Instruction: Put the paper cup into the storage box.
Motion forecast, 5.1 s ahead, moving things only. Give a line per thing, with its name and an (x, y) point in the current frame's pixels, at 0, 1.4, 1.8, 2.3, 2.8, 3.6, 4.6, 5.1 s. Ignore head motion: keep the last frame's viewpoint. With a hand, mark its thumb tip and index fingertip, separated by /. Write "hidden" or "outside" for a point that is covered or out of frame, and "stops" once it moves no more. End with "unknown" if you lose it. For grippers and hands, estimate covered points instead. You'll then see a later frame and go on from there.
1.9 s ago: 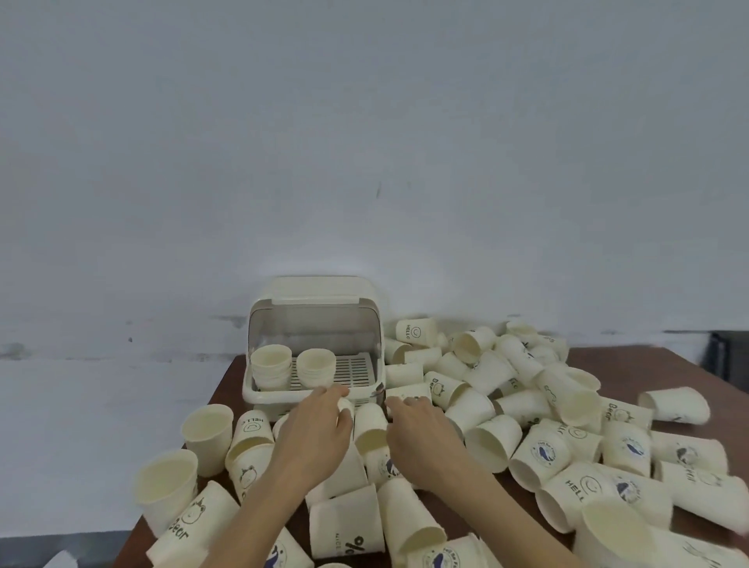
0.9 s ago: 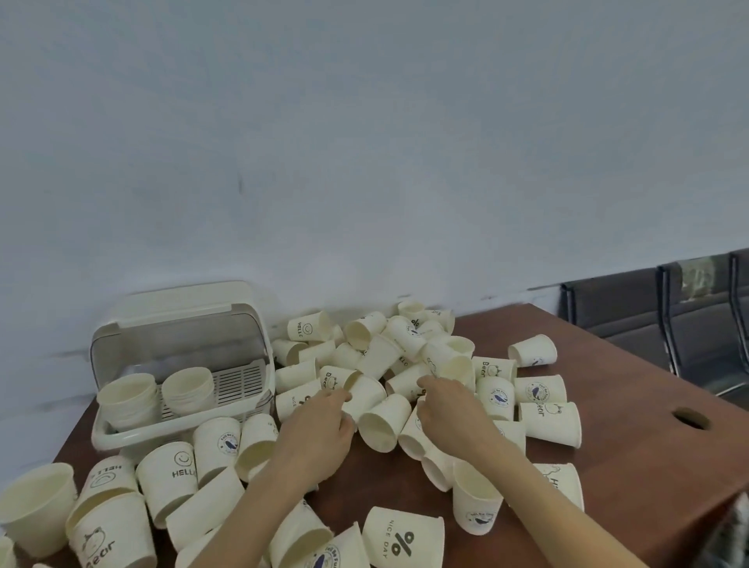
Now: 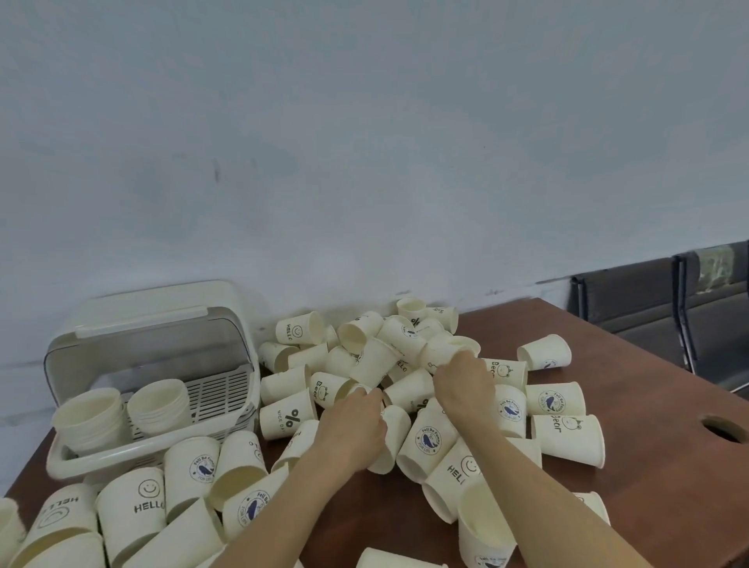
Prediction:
white paper cup with small lettering: (442, 355) (412, 359) (334, 403) (244, 430) (137, 365) (155, 393) (157, 400) (157, 400)
white paper cup: (374, 362) (344, 345) (276, 391) (164, 441) (32, 468) (36, 463) (87, 409) (84, 414)
left hand: (376, 410)/(376, 397) (338, 353)/(337, 354) (268, 382)/(270, 392) (140, 440)/(146, 455) outside/(17, 496) outside/(21, 489) (61, 421)/(80, 416) (89, 442)/(93, 411)
right hand: (454, 368)/(453, 377) (429, 372)/(428, 368) (350, 408)/(347, 409) (255, 430)/(251, 432) (148, 363)/(148, 364) (158, 404)/(160, 410) (171, 431)/(173, 411) (195, 446)/(200, 424)

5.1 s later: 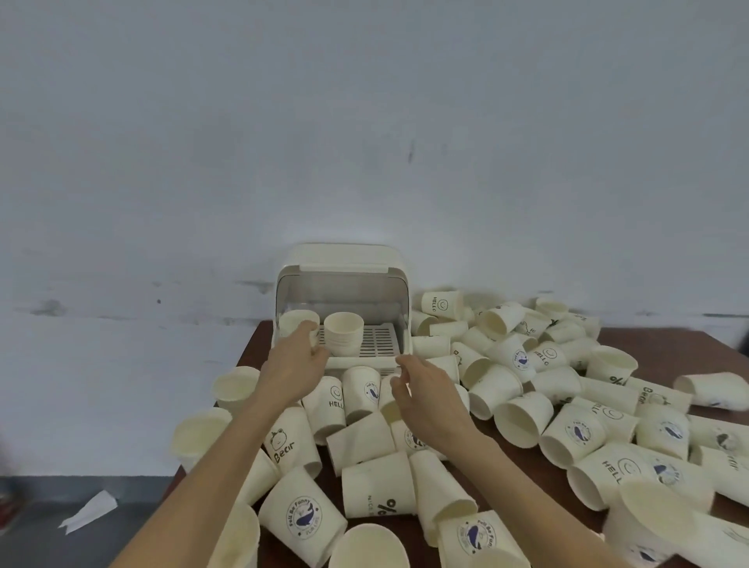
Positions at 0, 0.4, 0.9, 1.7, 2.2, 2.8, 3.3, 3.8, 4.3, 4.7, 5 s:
white paper cup with black print: (360, 443) (360, 443) (360, 443) (368, 422) (362, 418) (350, 409) (328, 392) (309, 390) (297, 346) (302, 302) (303, 285)
paper cup with blue whale logo: (410, 437) (410, 437) (410, 437) (419, 437) (415, 435) (400, 400) (351, 300) (346, 312) (345, 332) stops
left hand: (320, 346)/(318, 326) (369, 420)/(381, 415) (382, 416)/(402, 410) (365, 402)/(362, 407) (354, 412)/(360, 412) (340, 410)/(343, 408) (315, 393)/(320, 399) (298, 388)/(302, 395) (285, 339)/(292, 359) (292, 302)/(295, 317) (294, 289)/(298, 300)
right hand: (397, 370)/(395, 356) (435, 402)/(428, 380) (473, 433)/(466, 407) (461, 422)/(468, 441) (443, 430)/(455, 438) (418, 376)/(415, 384) (362, 294)/(364, 305) (357, 312)/(358, 318) (364, 340)/(357, 346) (372, 344)/(359, 331) (387, 348)/(370, 337)

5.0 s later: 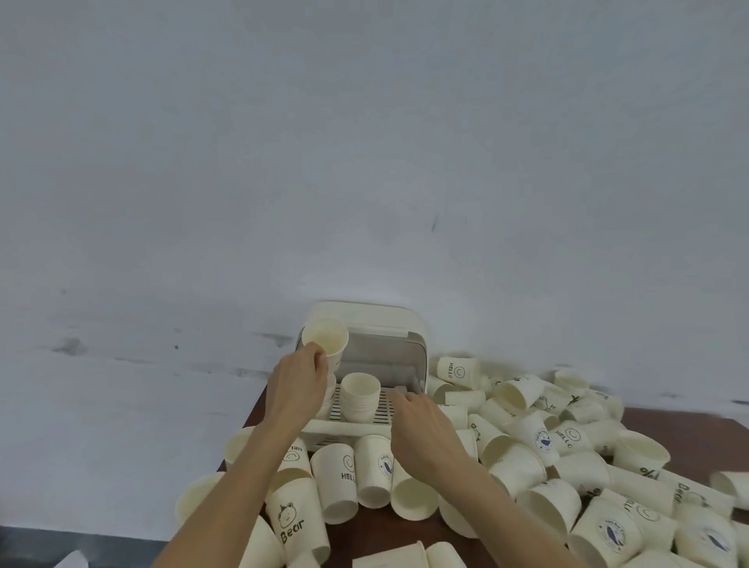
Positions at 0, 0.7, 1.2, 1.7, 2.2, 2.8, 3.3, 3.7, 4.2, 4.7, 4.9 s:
white paper cup with black print: (325, 345) (319, 384) stops
left hand: (318, 350)/(320, 362) (310, 387)/(315, 391) (346, 408)/(347, 391) (371, 496)/(374, 466) (450, 507)/(456, 478) (571, 528)/(572, 488) (655, 535)/(640, 489) outside/(748, 537) outside outside outside
right hand: (407, 420)/(390, 406) (414, 442)/(402, 418) (415, 453)/(406, 429) (450, 492)/(438, 450) (514, 503)/(500, 464) (604, 509)/(587, 472) (692, 535)/(660, 496) outside outside outside outside

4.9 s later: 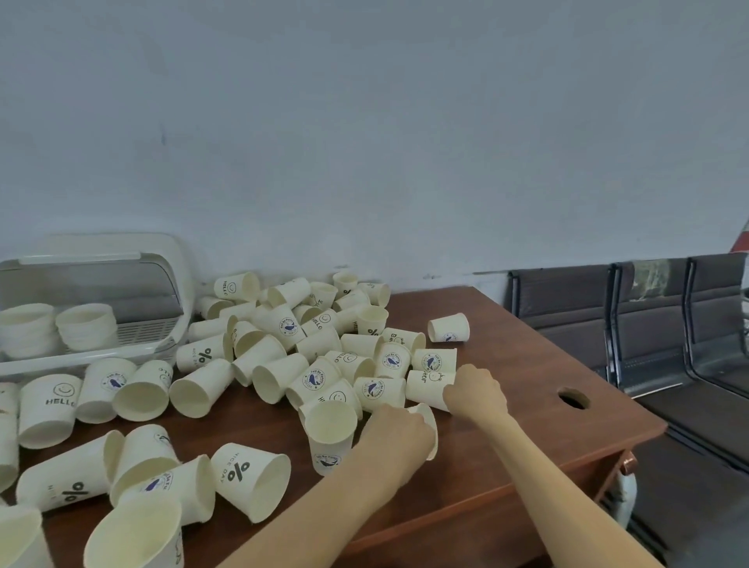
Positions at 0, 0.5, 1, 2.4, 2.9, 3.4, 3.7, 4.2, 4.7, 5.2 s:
paper cup with Hi print: (419, 429) (386, 388) (343, 346) (2, 342) outside (7, 303) (26, 318) stops
paper cup with Bear print: (428, 389) (433, 373) (388, 340) (72, 289) (78, 319) stops
left hand: (399, 434)/(411, 427) (373, 380)/(374, 376) (319, 341)/(321, 348) outside outside outside (4, 323)/(19, 320) (46, 318)/(48, 291) (105, 355)/(116, 328) (202, 365)/(215, 350)
right hand: (458, 389)/(461, 385) (440, 386)/(445, 385) (406, 337)/(402, 340) (78, 283)/(84, 286) (97, 312)/(90, 320) (83, 328)/(79, 316) (94, 328)/(91, 321) (104, 331)/(100, 321) (156, 352)/(155, 327) (245, 345)/(243, 331)

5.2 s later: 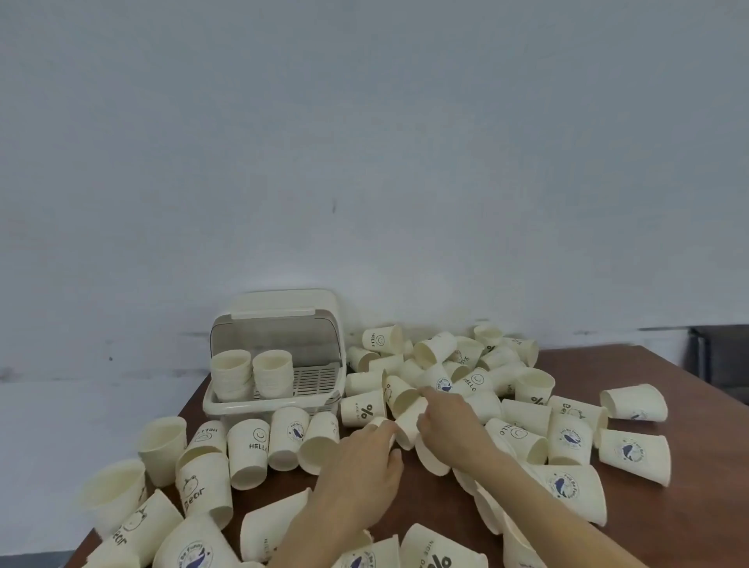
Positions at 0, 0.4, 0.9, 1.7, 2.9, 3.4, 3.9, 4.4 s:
paper cup with HELLO smiley: (383, 340) (383, 340) (383, 340) (395, 338) (276, 365) (227, 376) (214, 348) (226, 346)
paper cup with blue whale logo: (435, 381) (435, 381) (420, 363) (417, 355) (312, 354) (270, 339) (270, 367) (273, 367)
left hand: (400, 437)/(406, 420) (395, 407)/(400, 396) (394, 367)/(395, 362) (376, 340)/(383, 340) (268, 352)/(267, 363) (209, 363)/(209, 376) (195, 339)/(196, 353) (206, 352)/(211, 357)
right hand: (423, 412)/(416, 395) (440, 377)/(429, 366) (440, 367)/(433, 371) (431, 366)/(431, 367) (325, 347)/(330, 361) (281, 332)/(286, 343) (285, 368)/(283, 377) (283, 378)/(278, 372)

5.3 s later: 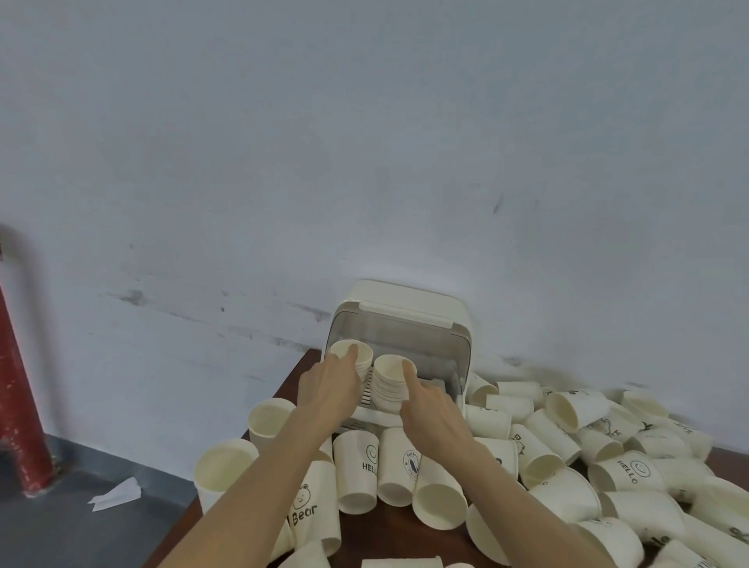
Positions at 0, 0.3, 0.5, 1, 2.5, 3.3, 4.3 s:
paper cup with percent sign: (723, 508) (723, 508) (723, 508) (723, 508) (723, 508) (721, 506) (727, 485)
left hand: (351, 369)/(355, 343) (363, 377)/(364, 358) (391, 402)/(395, 386) (477, 480)/(480, 451) outside (682, 537)/(665, 524) (578, 492)/(578, 480)
right hand: (413, 405)/(406, 360) (431, 414)/(420, 393) (443, 430)/(435, 412) (505, 491)/(491, 443) outside outside outside

